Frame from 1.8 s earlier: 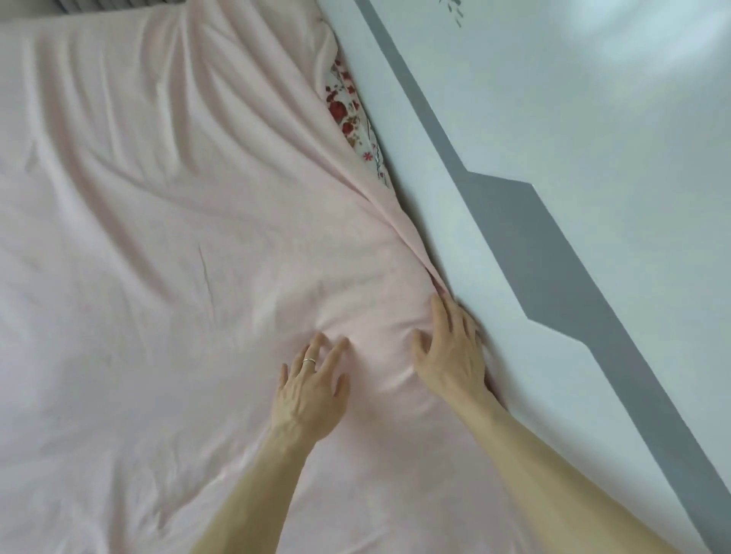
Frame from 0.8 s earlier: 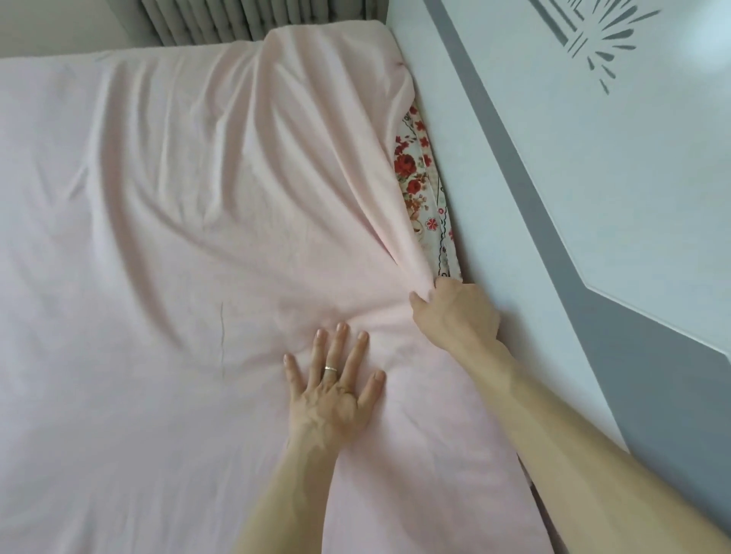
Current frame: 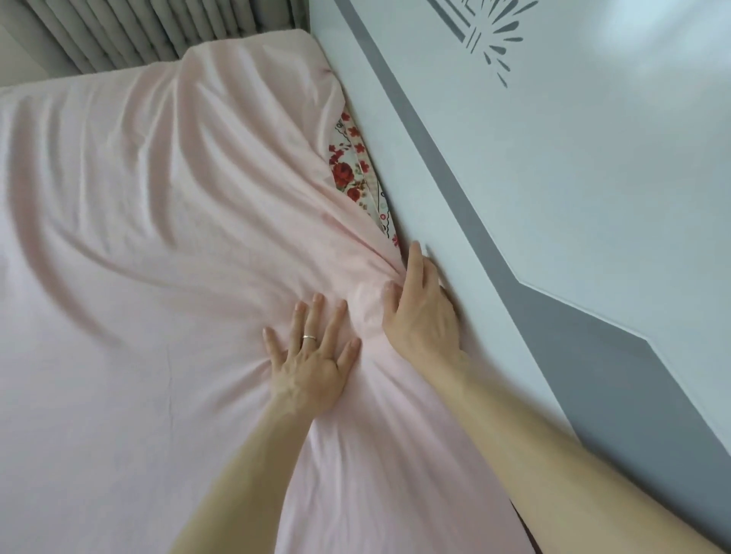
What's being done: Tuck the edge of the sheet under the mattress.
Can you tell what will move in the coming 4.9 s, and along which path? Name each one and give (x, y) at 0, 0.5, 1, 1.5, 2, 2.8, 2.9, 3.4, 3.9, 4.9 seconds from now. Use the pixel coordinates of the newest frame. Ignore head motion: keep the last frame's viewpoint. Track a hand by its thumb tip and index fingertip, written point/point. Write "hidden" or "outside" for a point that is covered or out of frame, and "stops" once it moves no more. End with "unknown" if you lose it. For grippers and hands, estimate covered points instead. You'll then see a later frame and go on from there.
pink bed sheet: (183, 297) (142, 268) (182, 262) (211, 272) (170, 275) (157, 364) (154, 399) outside outside outside
left hand: (353, 337)/(337, 298) (343, 308)/(336, 278) (356, 308)/(352, 271) (357, 307)/(350, 271) (347, 297)/(345, 264) outside/(265, 498) outside outside outside outside
right hand: (392, 285)/(420, 248) (410, 225)/(399, 233) (383, 271)/(397, 249) (400, 323)/(418, 312) (398, 296)/(395, 332) outside/(367, 486) outside/(438, 514) outside outside outside

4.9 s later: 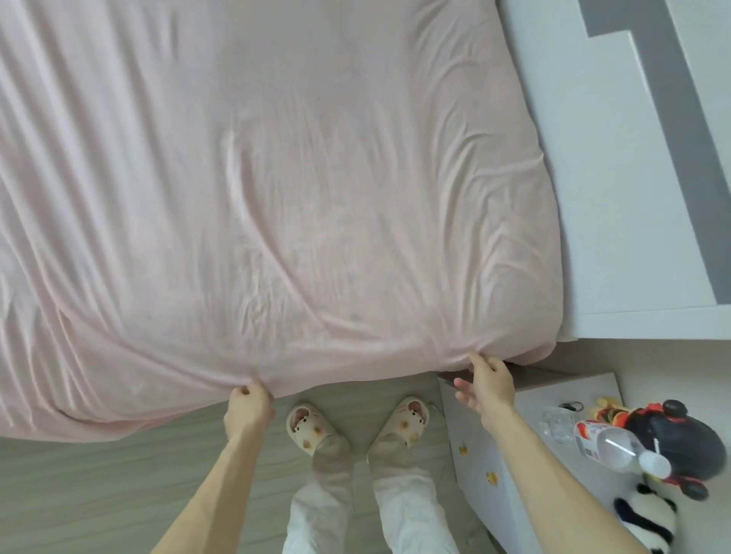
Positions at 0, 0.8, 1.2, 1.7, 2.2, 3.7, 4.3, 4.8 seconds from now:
pink bed sheet: (263, 171) (346, 163) (374, 148) (365, 141) (389, 138) (202, 176) (106, 188) (63, 187)
left hand: (252, 379)/(264, 394) (479, 339)/(484, 356) (484, 345)/(496, 365) (504, 343)/(500, 367) (536, 313)/(525, 330) (138, 419)/(118, 384) (13, 408)/(5, 426) outside
right hand: (473, 352)/(470, 360) (553, 333)/(537, 337) (569, 348)/(555, 345) (573, 349)/(554, 352) (575, 351)/(564, 344) (307, 372)/(324, 318) (111, 398)/(117, 377) (58, 430)/(66, 405)

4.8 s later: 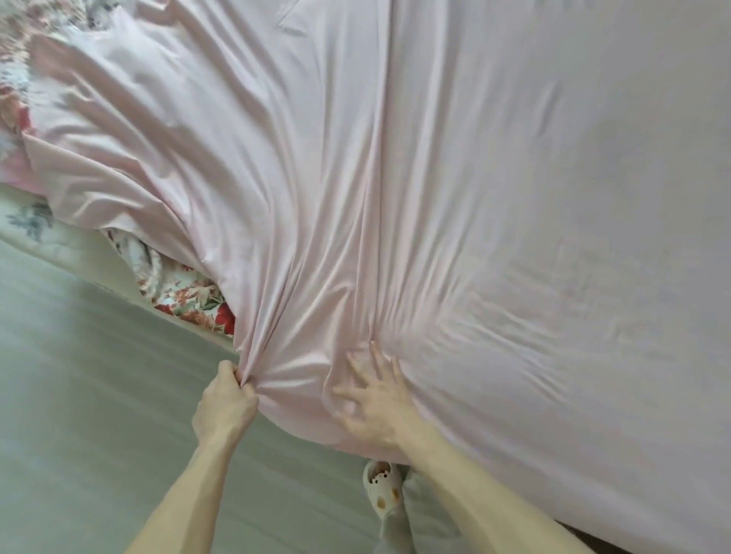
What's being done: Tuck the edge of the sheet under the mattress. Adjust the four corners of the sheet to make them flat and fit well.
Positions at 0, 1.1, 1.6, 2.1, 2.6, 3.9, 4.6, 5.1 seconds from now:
pink bed sheet: (434, 206) (334, 141) (262, 129) (186, 99) (168, 40) (80, 4) (109, 44) (223, 117)
red floral quilt: (183, 291) (183, 291) (183, 291) (183, 291) outside (14, 65) outside outside
left hand: (244, 378)/(239, 384) (163, 262)/(172, 263) (109, 237)/(106, 240) (41, 231)/(43, 213) (35, 234)/(43, 233) outside outside (17, 220)/(2, 249)
right hand: (334, 411)/(330, 383) (201, 320)/(198, 327) (122, 264)/(162, 239) (82, 256)/(87, 196) (145, 142)/(144, 140) (54, 173)/(61, 174) (71, 241)/(124, 210) (130, 302)/(149, 301)

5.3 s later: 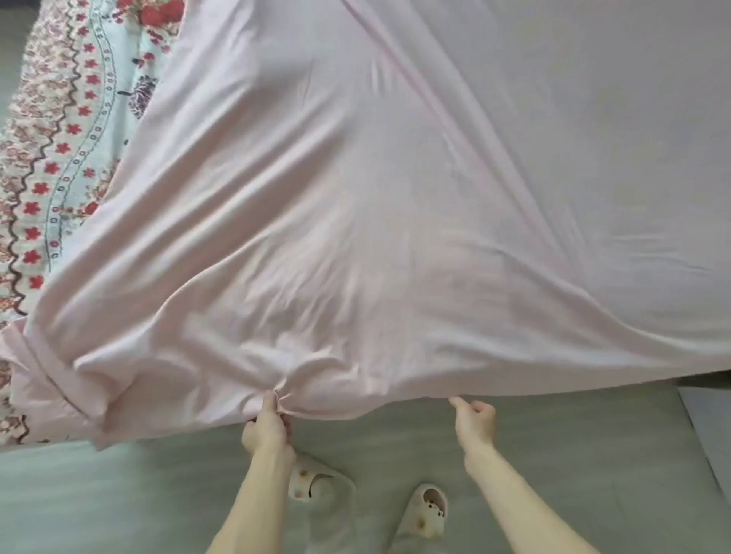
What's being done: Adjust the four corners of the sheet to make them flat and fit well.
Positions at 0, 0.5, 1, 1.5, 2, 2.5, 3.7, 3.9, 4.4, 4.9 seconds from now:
pink bed sheet: (423, 194) (484, 173) (485, 201) (420, 252) (389, 258) (319, 237) (108, 265) (82, 241) (89, 197) outside
left hand: (277, 389)/(276, 406) (284, 416)/(285, 408) (295, 417)/(302, 411) (230, 488)/(230, 472) (211, 512)/(213, 507) (92, 406)/(55, 415) outside outside outside outside
right hand: (449, 397)/(465, 404) (492, 386)/(490, 396) (445, 404)/(429, 412) (374, 485)/(376, 480) (329, 505)/(330, 504) (227, 448)/(240, 447) (20, 499)/(50, 450) outside/(27, 415) outside outside

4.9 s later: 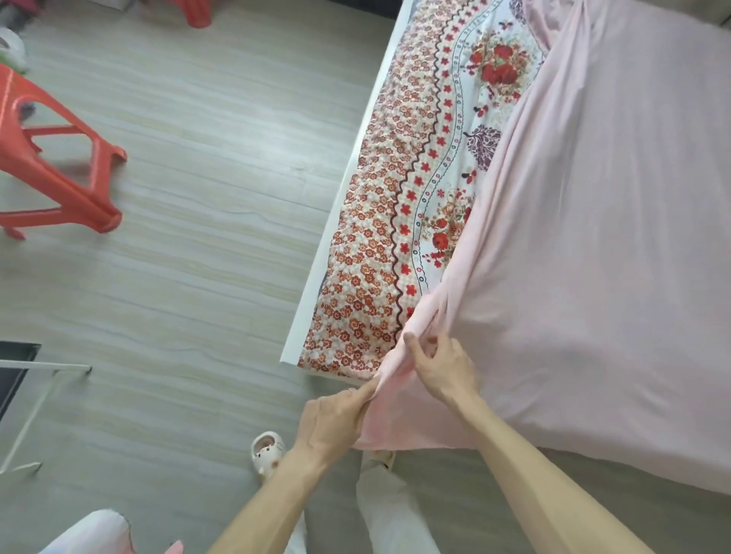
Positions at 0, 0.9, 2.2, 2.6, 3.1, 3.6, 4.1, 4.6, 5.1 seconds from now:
pink bed sheet: (594, 251) outside (694, 248) (601, 185) (530, 145) (517, 42) (539, 27) outside outside
left hand: (367, 401)/(381, 381) (327, 397)/(326, 404) (287, 344)/(276, 355) (213, 335)/(189, 318) (134, 308)/(125, 287) (227, 154)/(228, 190) (269, 122)/(256, 136) (223, 45)/(210, 70) (331, 24)/(324, 45)
right hand: (408, 332)/(426, 345) (290, 448)/(296, 458) (241, 438)/(236, 414) (261, 328)/(275, 338) (183, 264)/(179, 279) (99, 228)/(110, 249) (160, 260)/(151, 271) (225, 55)/(208, 38) (182, 35)/(166, 44)

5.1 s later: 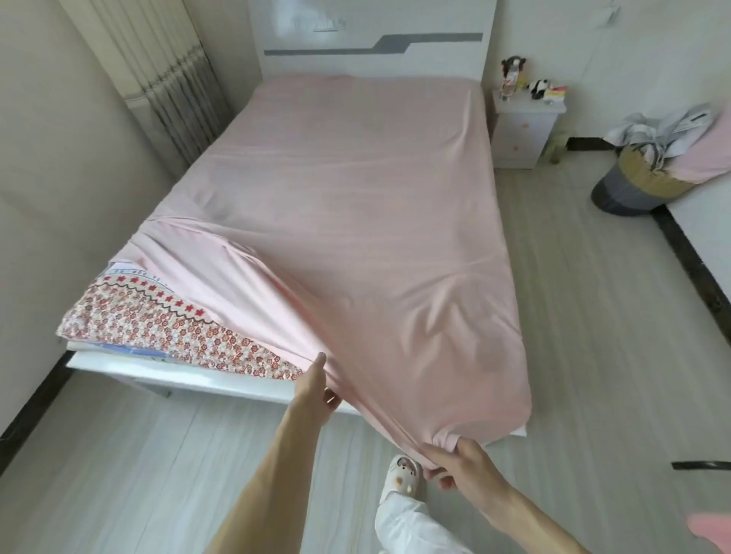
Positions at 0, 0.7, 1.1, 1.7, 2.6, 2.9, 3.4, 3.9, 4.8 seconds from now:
pink bed sheet: (354, 217) (335, 195) (285, 183) (252, 193) (204, 188) (167, 188) (102, 196) (75, 227) (20, 250)
left hand: (331, 356)/(335, 367) (308, 327)/(313, 333) (242, 295)/(244, 301) (177, 313)/(178, 330) (83, 264)/(83, 265) (52, 290)/(52, 296) outside outside outside
right hand: (418, 451)/(429, 464) (317, 320)/(304, 336) (314, 342)/(310, 342) (197, 310)/(179, 335) (158, 321)/(146, 322) (112, 314)/(105, 325) (10, 327)/(7, 334) outside outside

